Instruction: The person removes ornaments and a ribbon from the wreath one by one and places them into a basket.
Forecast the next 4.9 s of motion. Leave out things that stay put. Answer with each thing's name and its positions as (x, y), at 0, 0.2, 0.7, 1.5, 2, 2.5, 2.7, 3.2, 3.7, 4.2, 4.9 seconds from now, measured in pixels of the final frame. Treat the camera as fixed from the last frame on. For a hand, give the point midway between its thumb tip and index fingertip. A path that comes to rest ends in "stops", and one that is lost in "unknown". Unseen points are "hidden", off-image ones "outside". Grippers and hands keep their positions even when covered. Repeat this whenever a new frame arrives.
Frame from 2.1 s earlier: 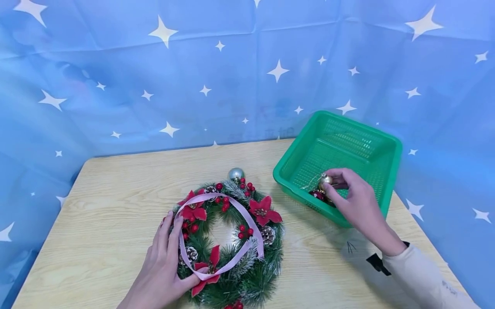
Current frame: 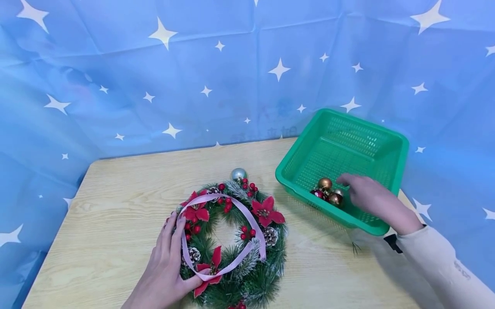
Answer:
large silver ball ornament: (239, 176) (239, 176) (239, 176) (248, 177) (249, 178) (256, 185) (256, 185) (268, 189) (272, 193) (277, 200) (280, 204)
light pink ribbon: (240, 205) (240, 205) (240, 205) (245, 204) (244, 205) (243, 210) (242, 211) (249, 210) (249, 212) (252, 216) (252, 218)
left hand: (203, 244) (202, 243) (202, 241) (204, 240) (208, 252) (214, 256) (214, 257) (212, 252) (204, 247) (211, 250) (207, 247)
right hand: (350, 185) (348, 179) (311, 197) (267, 229) (267, 232) (263, 245) (264, 241) (263, 234) (260, 240) (261, 243) (282, 204)

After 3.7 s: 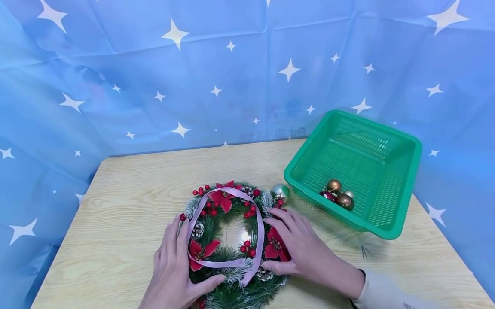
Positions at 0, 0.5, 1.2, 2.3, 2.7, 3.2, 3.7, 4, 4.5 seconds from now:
large silver ball ornament: (280, 194) (285, 201) (285, 204) (293, 215) (309, 195) (342, 173) (348, 176) (345, 183) (343, 184)
right hand: (268, 241) (269, 244) (290, 205) (295, 214) (318, 194) (347, 172) (350, 173) (347, 181) (344, 181)

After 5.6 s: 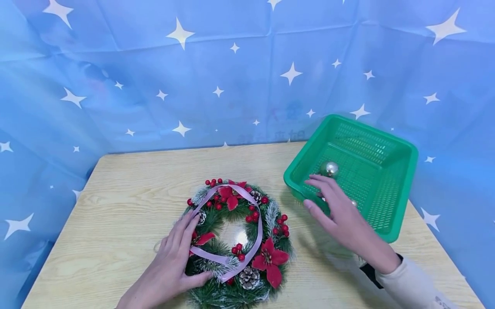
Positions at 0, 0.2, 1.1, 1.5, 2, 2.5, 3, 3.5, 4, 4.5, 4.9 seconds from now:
light pink ribbon: (260, 221) (261, 221) (262, 221) (263, 223) (263, 228) (266, 228) (269, 227) (269, 231) (272, 235) (272, 237) (274, 229)
right hand: (312, 192) (296, 206) (274, 224) (275, 227) (276, 234) (282, 224) (276, 220) (275, 228) (276, 236) (285, 216) (280, 210)

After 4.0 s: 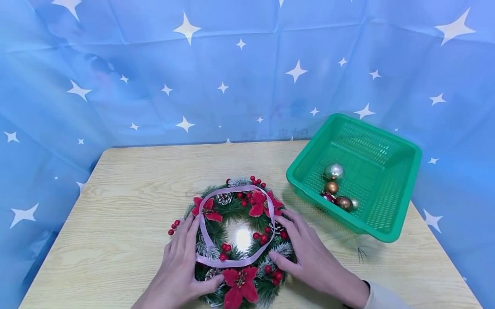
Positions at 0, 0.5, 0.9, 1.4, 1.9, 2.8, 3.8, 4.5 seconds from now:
light pink ribbon: (273, 232) (273, 234) (275, 226) (275, 217) (279, 208) (314, 190) (335, 185) (337, 186)
right hand: (277, 233) (287, 213) (282, 208) (283, 213) (289, 209) (335, 186) (380, 170) (367, 192)

